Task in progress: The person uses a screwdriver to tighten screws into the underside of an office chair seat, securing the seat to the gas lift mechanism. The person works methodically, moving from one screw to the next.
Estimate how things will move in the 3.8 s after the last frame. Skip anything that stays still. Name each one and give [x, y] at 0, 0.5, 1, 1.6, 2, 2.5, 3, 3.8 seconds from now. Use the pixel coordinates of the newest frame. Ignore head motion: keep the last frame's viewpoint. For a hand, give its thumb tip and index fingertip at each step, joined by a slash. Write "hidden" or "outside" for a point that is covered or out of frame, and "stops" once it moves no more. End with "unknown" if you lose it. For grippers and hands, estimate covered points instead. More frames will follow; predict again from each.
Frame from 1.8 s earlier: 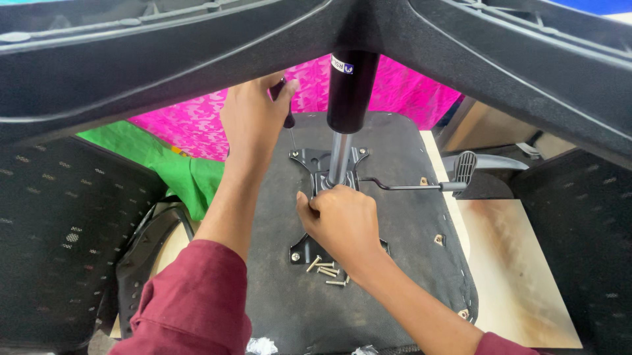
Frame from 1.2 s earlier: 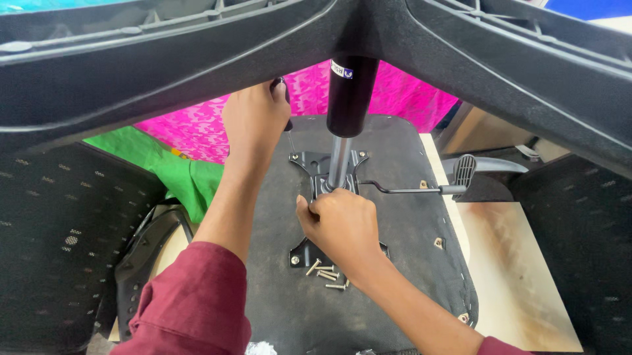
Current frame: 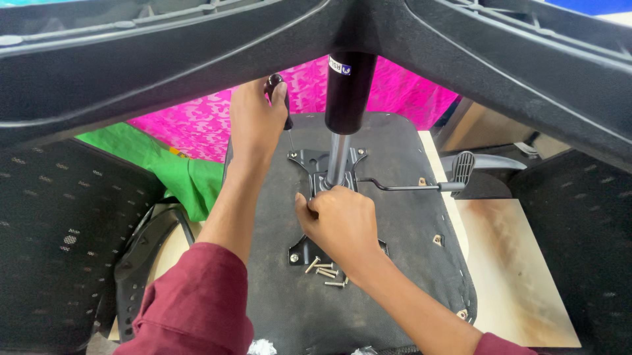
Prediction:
left hand: [285, 82]/[279, 69] [288, 88]/[279, 86] [284, 87]/[275, 79] [281, 82]/[279, 78] [282, 84]/[278, 80] [293, 86]/[286, 74] [294, 87]/[300, 77] [281, 95]/[287, 70]

